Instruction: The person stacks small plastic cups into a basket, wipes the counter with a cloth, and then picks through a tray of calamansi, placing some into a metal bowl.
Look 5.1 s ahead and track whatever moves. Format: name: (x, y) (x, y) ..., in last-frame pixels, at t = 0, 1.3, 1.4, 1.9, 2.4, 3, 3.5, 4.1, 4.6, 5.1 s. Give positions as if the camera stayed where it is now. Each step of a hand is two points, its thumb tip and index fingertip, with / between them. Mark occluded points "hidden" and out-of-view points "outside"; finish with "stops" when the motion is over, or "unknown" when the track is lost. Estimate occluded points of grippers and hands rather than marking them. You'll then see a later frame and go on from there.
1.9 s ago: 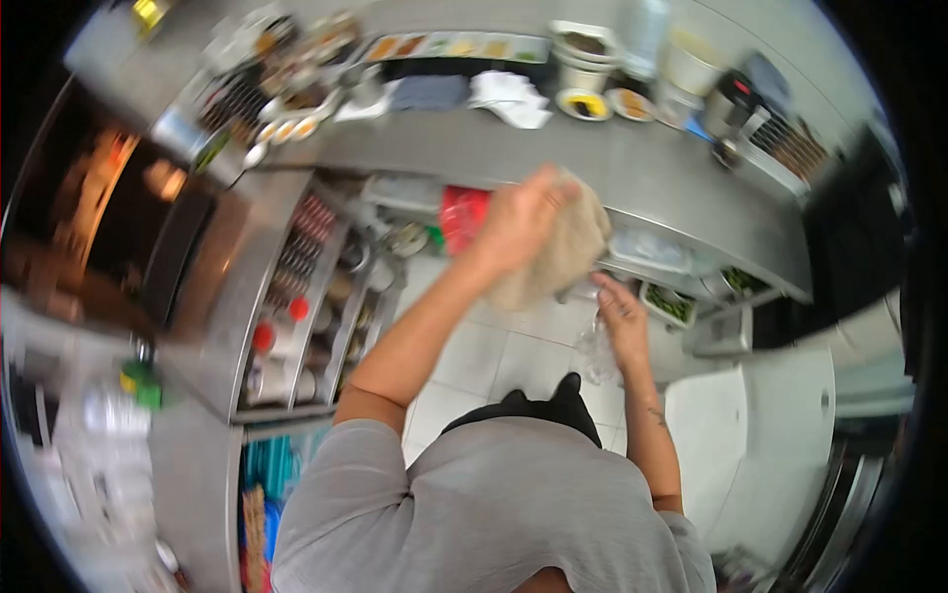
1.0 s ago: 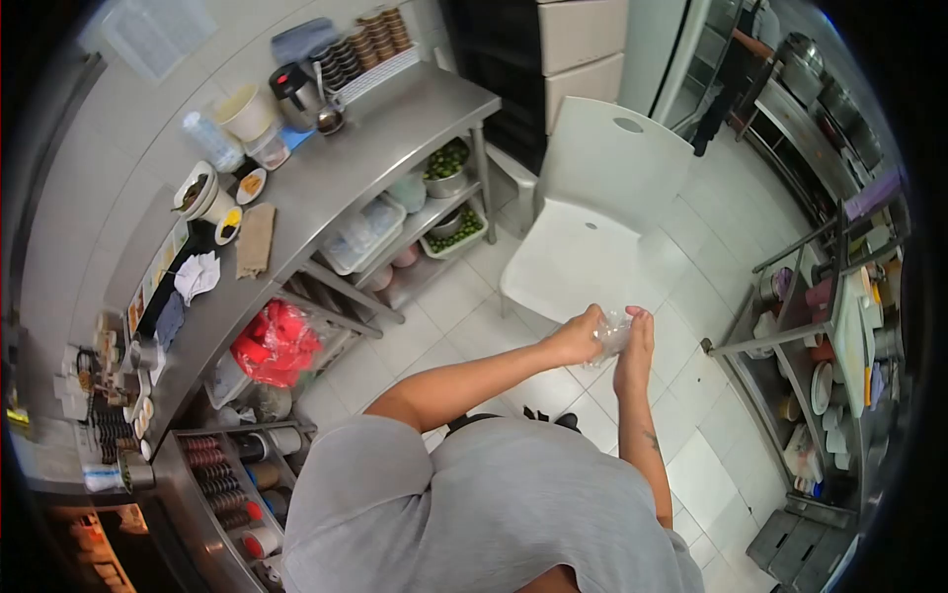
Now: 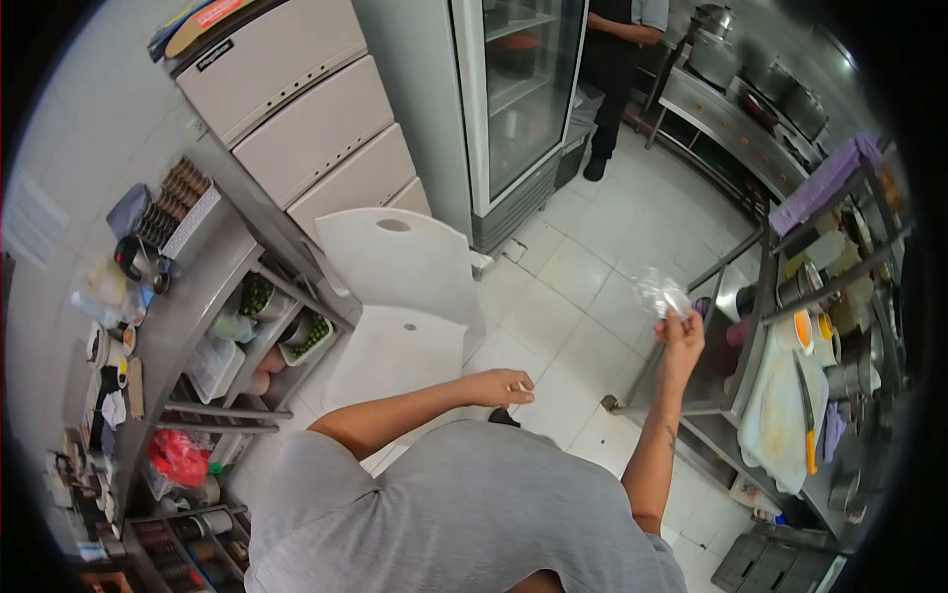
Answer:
white basket of calamansi: (307, 335) (307, 335) (307, 335) (307, 335) (307, 335) (307, 335) (307, 335) (309, 357) (307, 396) (259, 460)
metal bowl: (298, 329) (298, 329) (298, 329) (298, 329) (298, 329) (298, 329) (298, 329) (298, 329) (302, 393) (251, 462)
left hand: (531, 398)/(529, 392) (555, 305)/(542, 315) (547, 332)/(538, 348) (507, 528)/(509, 531) (423, 544)/(410, 539) (341, 524)/(343, 527) (288, 472)/(284, 466) (288, 387)/(284, 385) (301, 421)/(302, 414) (281, 501)/(274, 491)
right hand: (669, 312)/(673, 311) (565, 152)/(568, 148) (549, 217)/(552, 219) (473, 392)/(448, 380) (464, 378)/(458, 371) (302, 401)/(306, 400) (307, 354)/(312, 356) (328, 375)/(327, 378) (332, 422)/(339, 417) (303, 465)/(302, 457)

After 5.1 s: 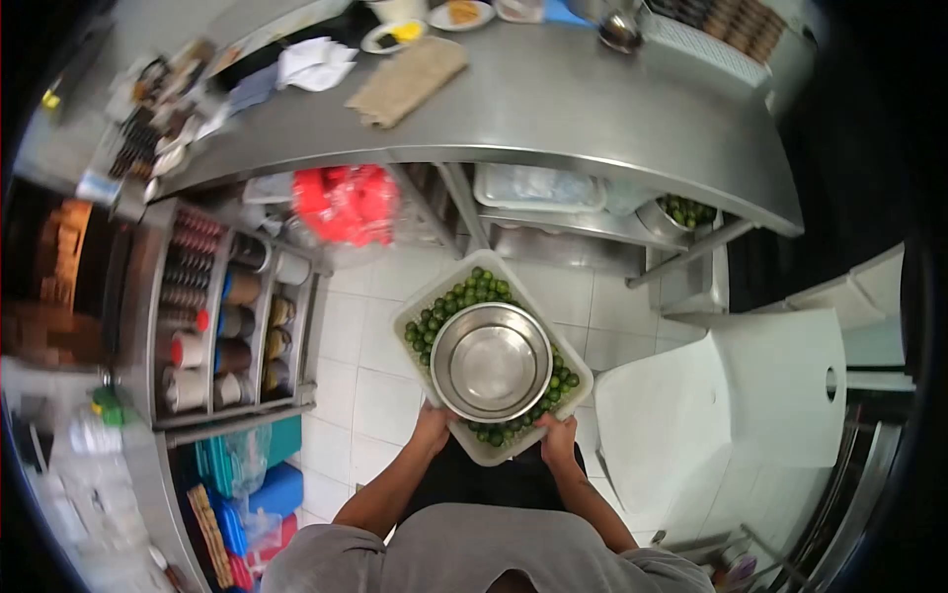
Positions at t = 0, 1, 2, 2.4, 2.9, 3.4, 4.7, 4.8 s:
beige cloth: (407, 82) (407, 82) (364, 169) (365, 220) (369, 295) (541, 343) hidden hidden
white basket of calamansi: (492, 357) (318, 236) (481, 204) (478, 207) (482, 128) (508, 105) stops
metal bowl: (490, 362) (298, 214) (514, 155) (502, 142) (471, 54) (489, 23) stops
left hand: (456, 416)/(449, 384) (271, 341)/(273, 295) (366, 156)/(373, 132) (471, 164)/(522, 159) (419, 278)/(449, 246) (544, 327)/(553, 318) (626, 212)/(628, 203) (636, 226)/(640, 217)
right hand: (538, 420)/(543, 407) (410, 341)/(427, 304) (530, 376)/(560, 353) (488, 363)/(518, 343) (505, 221)/(532, 216) (619, 231)/(621, 210) (648, 349)/(657, 346) (648, 348)/(657, 345)

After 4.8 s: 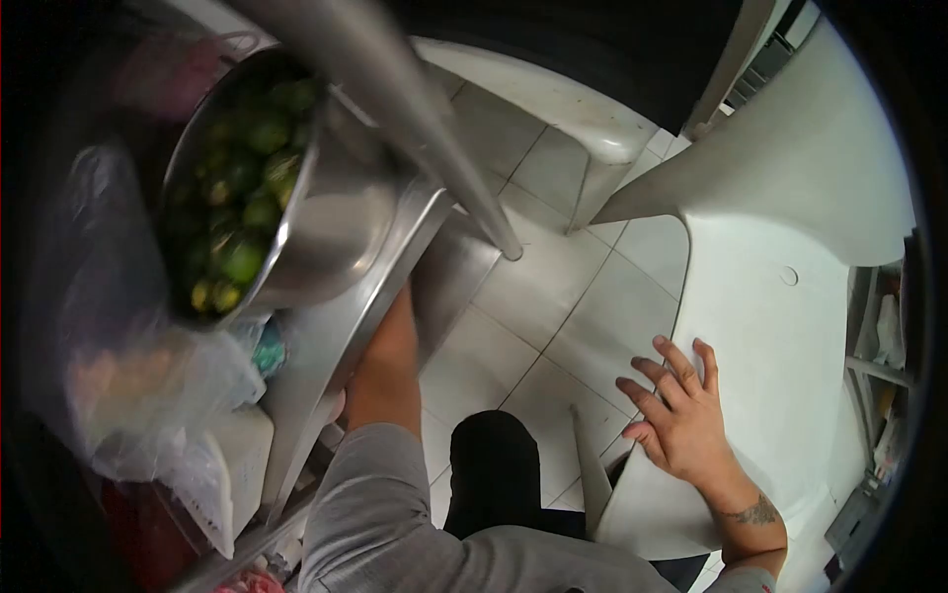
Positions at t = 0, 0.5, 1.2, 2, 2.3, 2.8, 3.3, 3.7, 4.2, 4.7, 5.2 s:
beige cloth: hidden (364, 409) (444, 380) outside outside hidden hidden hidden hidden hidden hidden
left hand: (413, 213)/(403, 197) (381, 420)/(362, 408) (464, 393)/(471, 378) outside/(357, 575) outside unknown
right hand: (618, 432)/(631, 386) (622, 464)/(623, 417) (692, 511)/(702, 480) outside unknown

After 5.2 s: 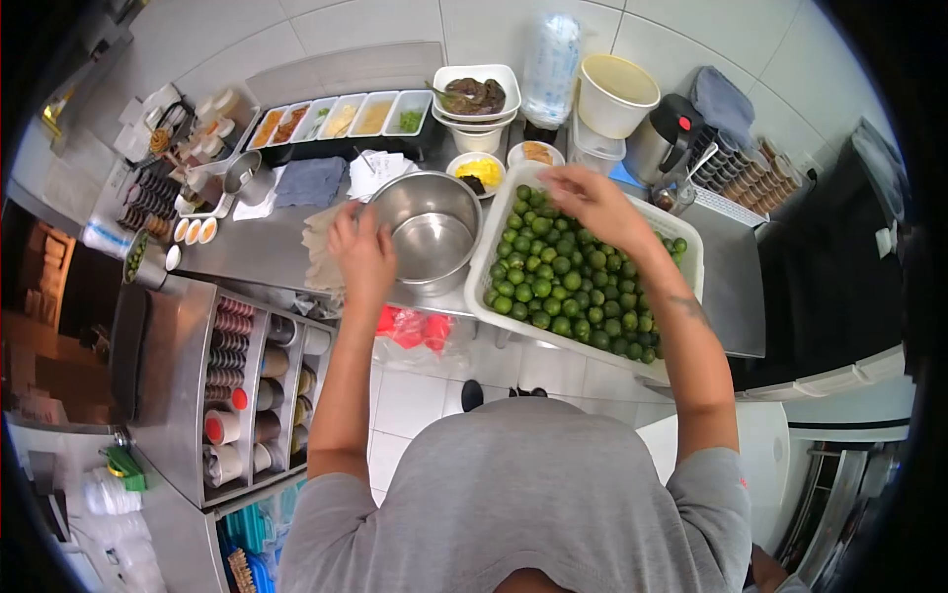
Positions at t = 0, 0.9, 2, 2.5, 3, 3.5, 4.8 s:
green calamansi: hidden (609, 274) (593, 231) (473, 224) stops
green calamansi: hidden hidden hidden (654, 222) (629, 232) (626, 234) (491, 254)
left hand: (387, 231)/(382, 206) (554, 268)/(562, 261) (564, 258)/(567, 231) (547, 261)/(544, 242) (563, 260)/(561, 256) (541, 260)/(547, 245) (517, 245)/(516, 228)
right hand: (549, 195)/(541, 177) (571, 258)/(561, 256) (576, 246)/(568, 241) (598, 247)/(575, 236) (582, 251)/(574, 240) (577, 251)/(574, 246) (558, 212)/(548, 198)

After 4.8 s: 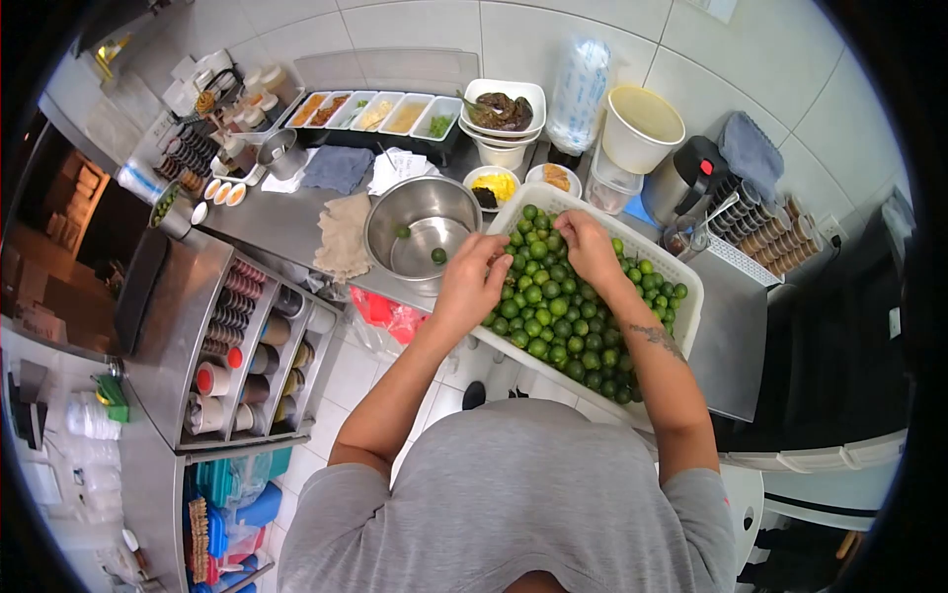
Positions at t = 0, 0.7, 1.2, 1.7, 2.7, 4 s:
left hand: (505, 261)/(507, 244) (544, 268)/(545, 263) (539, 277)/(541, 273) (533, 276)/(535, 270) (543, 282)/(541, 282) (462, 231)/(456, 208)
right hand: (560, 237)/(553, 221) (551, 286)/(554, 255) (546, 289)/(550, 266) (545, 287)/(545, 265) (552, 278)/(541, 263) (538, 252)/(530, 229)

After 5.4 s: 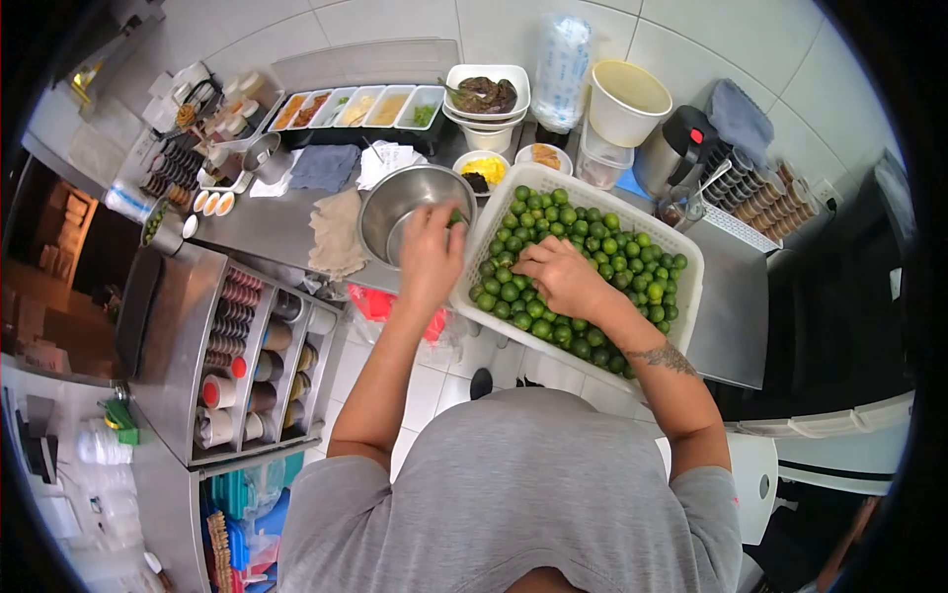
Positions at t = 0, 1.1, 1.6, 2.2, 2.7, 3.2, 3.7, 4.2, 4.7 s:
green calamansi: (455, 218) (422, 256) stops
green calamansi: hidden (551, 256) (562, 245) (505, 243) (456, 241) stops
green calamansi: hidden hidden hidden hidden (563, 247) (558, 252) (539, 251) (396, 208) (396, 208)
left hand: (458, 221)/(451, 198) (536, 263)/(537, 257) (538, 258)/(546, 236) (486, 233)/(483, 212) (548, 258)/(546, 254) (548, 263)/(543, 261) (532, 264)/(549, 243) (530, 271)/(525, 252) (531, 257)/(531, 248)
right hand: (532, 283)/(523, 272) (556, 256)/(547, 251) (567, 246)/(559, 246) (565, 265)/(558, 255) (564, 261)/(556, 237) (559, 264)/(552, 246) (547, 256)/(538, 235) (544, 267)/(545, 251) (558, 256)/(549, 245)

